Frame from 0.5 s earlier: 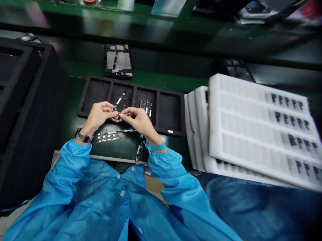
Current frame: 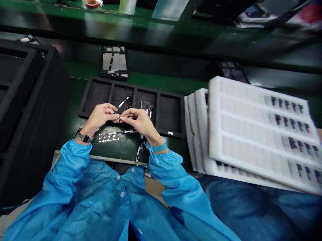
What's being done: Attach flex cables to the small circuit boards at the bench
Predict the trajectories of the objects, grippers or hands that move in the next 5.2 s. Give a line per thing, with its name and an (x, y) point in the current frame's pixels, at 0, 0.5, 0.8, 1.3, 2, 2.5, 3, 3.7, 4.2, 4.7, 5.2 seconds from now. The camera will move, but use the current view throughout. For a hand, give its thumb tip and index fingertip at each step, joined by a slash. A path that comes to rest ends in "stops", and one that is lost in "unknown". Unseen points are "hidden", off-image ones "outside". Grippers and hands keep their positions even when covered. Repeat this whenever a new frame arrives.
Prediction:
small circuit board with flex cable: (118, 116) (105, 86) (100, 48) (111, 68) hidden hidden hidden hidden hidden hidden hidden
small circuit board with flex cable: (102, 139) (102, 139) (102, 139) (102, 139) (97, 139) (98, 133) (116, 119) (120, 119) (122, 124) stops
left hand: (122, 116)/(116, 111) (106, 85)/(103, 80) (102, 63)/(106, 57) (105, 77)/(107, 73) (98, 141)/(99, 137) (97, 135)/(96, 131) (117, 118)/(117, 117) (123, 118)/(122, 116) (125, 123)/(122, 123) stops
right hand: (118, 118)/(121, 118) (135, 107)/(131, 101) (137, 101)/(137, 100) (134, 106)/(135, 110) (110, 146)/(106, 146) (112, 144)/(110, 146) (121, 122)/(120, 125) (124, 121)/(122, 124) (124, 126)/(122, 129) stops

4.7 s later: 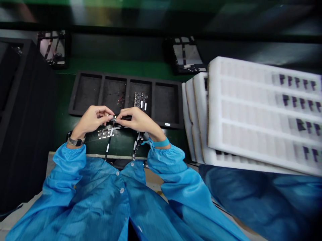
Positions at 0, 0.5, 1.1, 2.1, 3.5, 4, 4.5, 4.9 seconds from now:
small circuit board with flex cable: (114, 120) (113, 119) (113, 121) (90, 101) (90, 98) (106, 107) (108, 110) (109, 112)
left hand: (115, 118)/(114, 117) (115, 118)/(113, 117) (115, 120)/(113, 119) (88, 102)/(90, 93) (92, 100)/(87, 96) (107, 108)/(102, 105) (111, 110)/(106, 106) (113, 112)/(108, 107)
right hand: (116, 121)/(115, 124) (115, 120)/(115, 123) (114, 123)/(115, 124) (122, 96)/(121, 96) (123, 101)/(123, 104) (114, 109)/(114, 110) (112, 113)/(111, 116) (113, 114)/(113, 118)

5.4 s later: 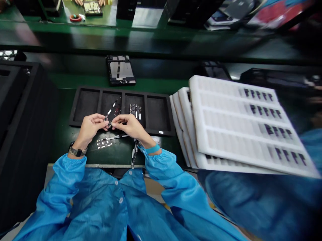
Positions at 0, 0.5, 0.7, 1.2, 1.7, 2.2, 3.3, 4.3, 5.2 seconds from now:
small circuit board with flex cable: (109, 125) (108, 119) (96, 91) (110, 70) hidden hidden hidden hidden hidden
small circuit board with flex cable: (100, 144) (100, 144) (100, 144) (100, 144) (100, 144) (100, 147) (88, 136) (110, 123) (112, 125)
left hand: (113, 122)/(106, 119) (110, 118)/(105, 116) (95, 90)/(92, 85) (112, 76)/(111, 79) (116, 94)/(118, 91) (101, 152)/(101, 143) (89, 137)/(88, 132) (111, 122)/(113, 119) (111, 124)/(114, 123)
right hand: (111, 125)/(111, 125) (112, 119)/(113, 117) (127, 105)/(125, 107) (128, 106)/(125, 109) (125, 111)/(126, 112) (108, 153)/(109, 156) (108, 156)/(104, 158) (112, 124)/(112, 126) (114, 125)/(114, 127)

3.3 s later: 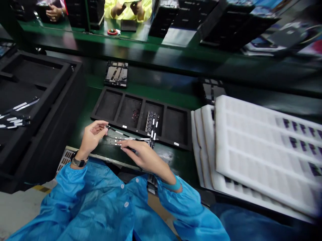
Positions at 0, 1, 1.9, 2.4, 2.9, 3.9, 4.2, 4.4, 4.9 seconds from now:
small circuit board with flex cable: (107, 127) (130, 120) (130, 122) (131, 123) (131, 124) (116, 111) (110, 105) (103, 100) (119, 108)
left hand: (109, 129)/(107, 124) (131, 120)/(132, 119) (129, 123)/(132, 122) (130, 123)/(132, 122) (130, 125)/(132, 124) (116, 110)/(116, 107) (110, 106)/(112, 100) (104, 101)/(104, 97) (120, 110)/(117, 105)
right hand: (123, 149)/(117, 150) (131, 122)/(130, 124) (132, 123)/(131, 126) (130, 123)/(131, 126) (130, 127)/(131, 129) (133, 115)/(132, 117) (129, 108)/(128, 109) (127, 110)/(127, 111) (127, 116)/(128, 118)

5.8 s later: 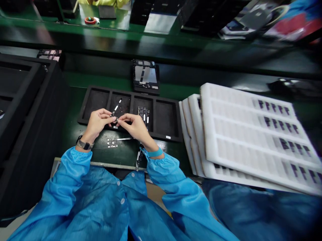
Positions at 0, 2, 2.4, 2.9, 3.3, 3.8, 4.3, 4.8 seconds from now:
small black module with flex tab: (268, 122) (315, 114) (303, 113) hidden (147, 118) (134, 124) (132, 122) (135, 124)
left hand: (120, 119)/(112, 116) (131, 88)/(129, 84) (86, 142)/(86, 138) (105, 142)/(104, 135) (108, 144)/(108, 138) (107, 145)/(110, 138) (110, 145)/(109, 146) (111, 144)/(106, 147)
right hand: (115, 121)/(117, 123) (286, 118)/(278, 108) (276, 118)/(276, 109) outside (152, 115)/(141, 118) (134, 118)/(129, 122) (128, 122)/(127, 121) (132, 123)/(131, 122)

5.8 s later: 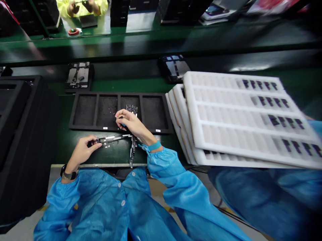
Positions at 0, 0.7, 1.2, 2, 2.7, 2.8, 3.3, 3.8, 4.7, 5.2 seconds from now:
small circuit board with flex cable: (99, 141) (97, 141) (96, 140) (104, 128) (107, 127) (107, 126) (103, 126) (97, 129) (108, 125) (111, 127)
left hand: (101, 143)/(97, 145) (102, 142)/(98, 145) (102, 142)/(98, 145) (107, 127)/(111, 126) (112, 124)/(114, 125) (112, 124)/(113, 125) (103, 121)/(104, 130) (98, 129)/(93, 125) (109, 125)/(108, 122) (111, 127)/(112, 125)
right hand: (117, 121)/(117, 118) (119, 121)/(119, 118) (117, 121)/(118, 120) (117, 123)/(114, 118) (116, 127)/(114, 118) (116, 127)/(113, 118) (112, 123)/(113, 124) (111, 125)/(112, 126) (111, 127)/(112, 128) (112, 129)/(113, 130)

